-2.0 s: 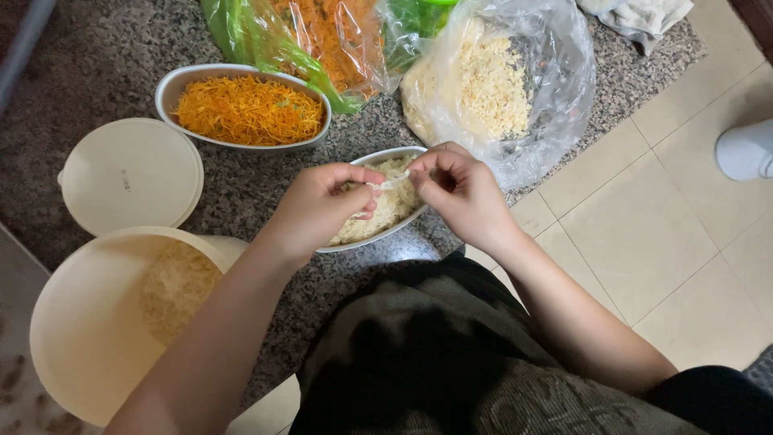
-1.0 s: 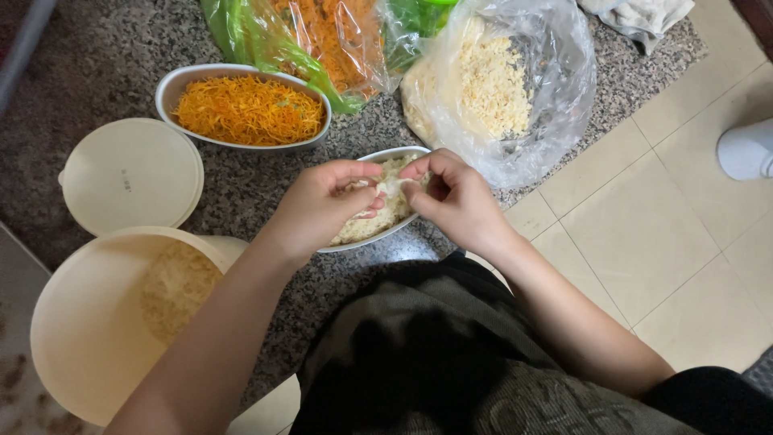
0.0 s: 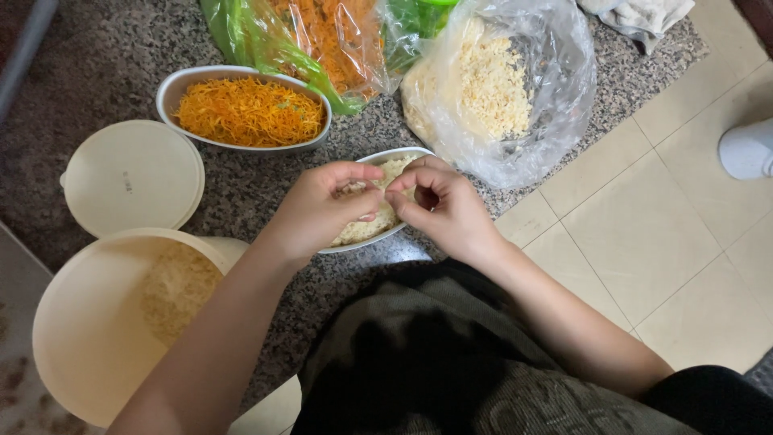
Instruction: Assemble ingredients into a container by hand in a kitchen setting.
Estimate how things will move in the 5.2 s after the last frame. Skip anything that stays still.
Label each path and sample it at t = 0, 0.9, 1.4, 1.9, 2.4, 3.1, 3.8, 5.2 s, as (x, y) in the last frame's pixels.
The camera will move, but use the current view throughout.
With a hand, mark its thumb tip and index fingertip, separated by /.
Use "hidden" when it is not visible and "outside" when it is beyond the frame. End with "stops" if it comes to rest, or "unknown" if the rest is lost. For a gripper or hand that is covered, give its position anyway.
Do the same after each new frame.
left hand: (382, 200)/(379, 173) (380, 202)/(380, 174) (380, 200)/(382, 177) (377, 198)/(381, 186) (386, 191)/(384, 188) (374, 187)/(375, 172) (368, 192)/(379, 163) (378, 190)/(381, 178)
right hand: (392, 202)/(391, 195) (399, 200)/(397, 191) (405, 185)/(401, 181) (397, 197)/(393, 197) (389, 194)/(390, 192) (419, 184)/(416, 171) (381, 195)/(381, 190) (426, 166)/(422, 168)

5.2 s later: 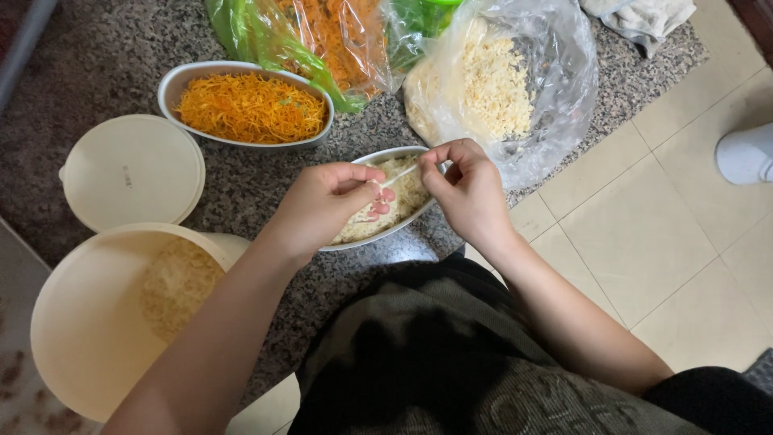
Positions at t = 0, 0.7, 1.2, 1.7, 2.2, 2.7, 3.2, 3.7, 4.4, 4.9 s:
left hand: (380, 188)/(382, 176) (367, 190)/(379, 180) (387, 193)/(387, 185) (384, 189)/(384, 191) (380, 193)/(385, 196) (382, 193)/(384, 192) (374, 182)/(386, 171) (381, 192)/(381, 170) (386, 185)/(384, 180) (384, 186)/(383, 183)
right hand: (427, 165)/(423, 167) (407, 181)/(403, 179) (403, 182)/(397, 176) (399, 185)/(397, 186) (417, 177)/(413, 178) (396, 195)/(394, 192) (412, 179)/(411, 169) (393, 195)/(395, 187) (399, 190)/(399, 182) (397, 190)/(396, 184)

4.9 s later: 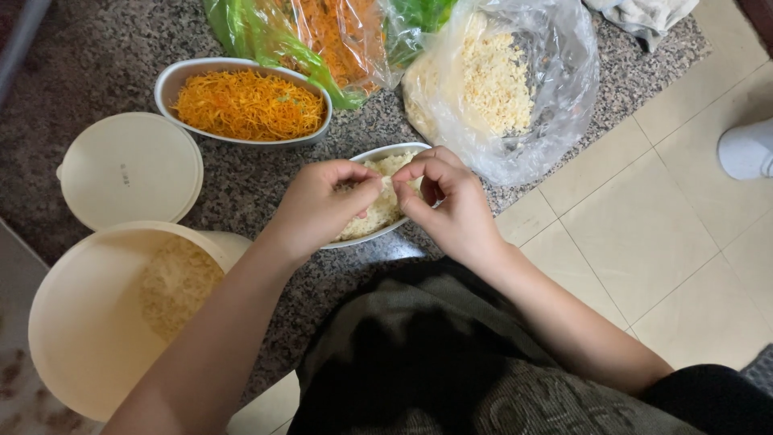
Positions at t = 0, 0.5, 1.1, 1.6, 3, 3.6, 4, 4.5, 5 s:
clump of white shredded chicken: (385, 184) (388, 181) (385, 182) (387, 177) (363, 199) (382, 180) stops
left hand: (384, 184)/(384, 181) (385, 185)/(384, 177) (389, 191)/(386, 182) (385, 191)/(384, 185) (369, 192)/(384, 153) (378, 184)/(381, 167) (382, 189)/(381, 168) stops
right hand: (397, 187)/(396, 182) (398, 187)/(395, 182) (391, 189)/(389, 186) (425, 164)/(417, 160) (374, 206)/(378, 196) (409, 179)/(408, 174) (413, 182)/(411, 164) (418, 176)/(416, 171) (397, 193)/(398, 191)

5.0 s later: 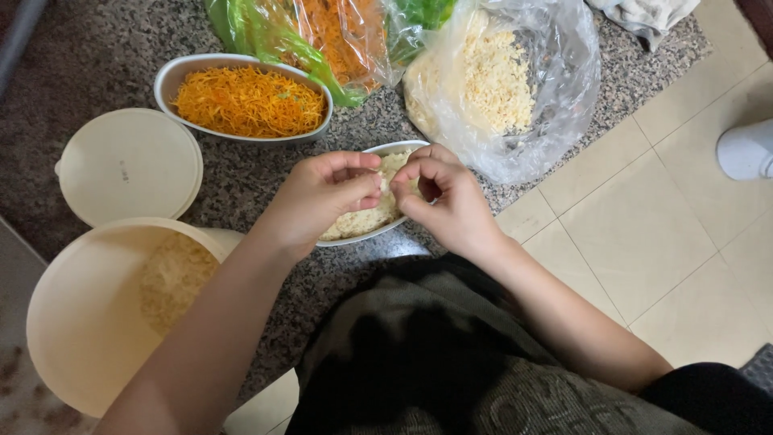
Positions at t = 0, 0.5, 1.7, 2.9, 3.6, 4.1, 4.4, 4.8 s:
left hand: (384, 184)/(381, 163) (372, 176)/(375, 156) (378, 178)/(379, 182) (387, 172)/(386, 175) (387, 187)/(391, 159) (382, 177)/(385, 157) (387, 177)/(388, 158) (382, 164)/(388, 156)
right hand: (395, 190)/(396, 188) (400, 186)/(399, 183) (417, 168)/(412, 166) (405, 184)/(400, 164) (392, 188)/(396, 180) (420, 171)/(421, 173) (403, 182)/(402, 171) (420, 175)/(415, 165)

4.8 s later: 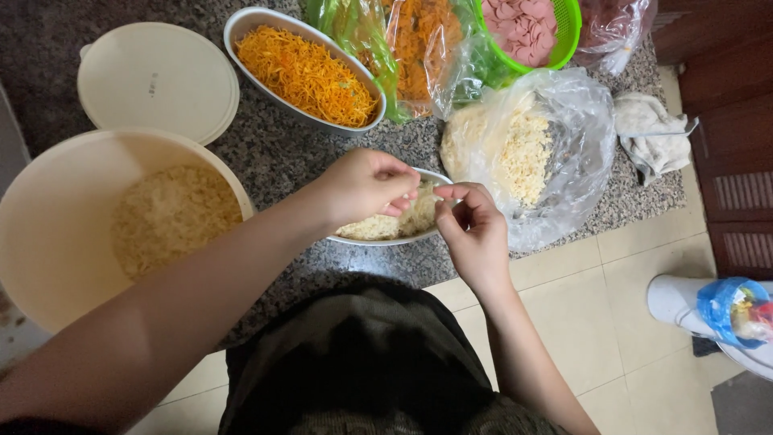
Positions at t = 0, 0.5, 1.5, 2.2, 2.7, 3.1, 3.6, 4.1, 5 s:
clump of white shredded chicken: (417, 188) (415, 193) (396, 201) (407, 191) (411, 188) (409, 187) (422, 197) stops
left hand: (419, 182)/(418, 176) (409, 196)/(418, 172) (399, 191)/(416, 166) (408, 200)/(418, 169) (412, 201)/(417, 168) (404, 190)/(412, 163) (425, 201)/(421, 196) (423, 201)/(417, 195) (422, 208)/(418, 202)
right hand: (440, 205)/(439, 194) (425, 201)/(425, 196) (439, 202)/(440, 197) (430, 200)/(429, 200) (418, 207)/(423, 200) (441, 201)/(439, 200) (432, 200)/(431, 201) (418, 213)/(422, 207) (426, 205)/(426, 205)

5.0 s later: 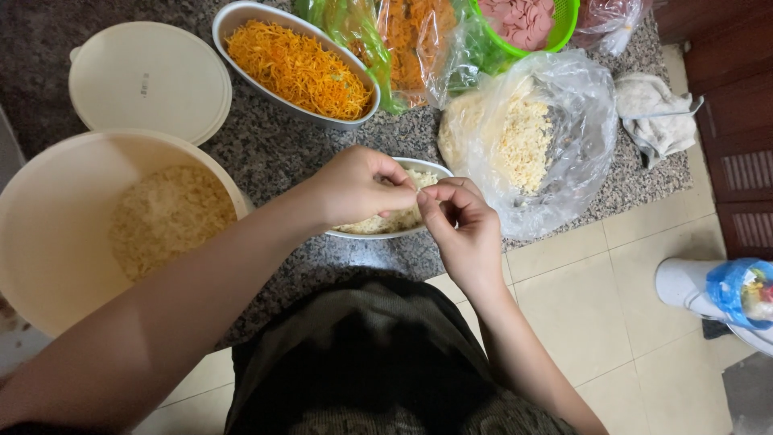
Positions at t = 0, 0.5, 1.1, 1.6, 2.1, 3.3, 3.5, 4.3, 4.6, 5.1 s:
left hand: (419, 201)/(415, 195) (418, 195)/(415, 191) (401, 181)/(417, 171) (403, 194)/(415, 172) (408, 198)/(418, 173) (419, 190)/(412, 186) (420, 196)/(414, 188) (419, 202)/(413, 202) (417, 200)/(414, 192) (420, 202)/(418, 190)
right hand: (423, 197)/(423, 198) (440, 194)/(435, 196) (433, 190)/(429, 187) (435, 196)/(433, 191) (420, 199)/(419, 190) (433, 197)/(432, 194) (428, 196)/(426, 197) (442, 195)/(438, 198) (441, 199)/(440, 192) (440, 193)/(439, 187)

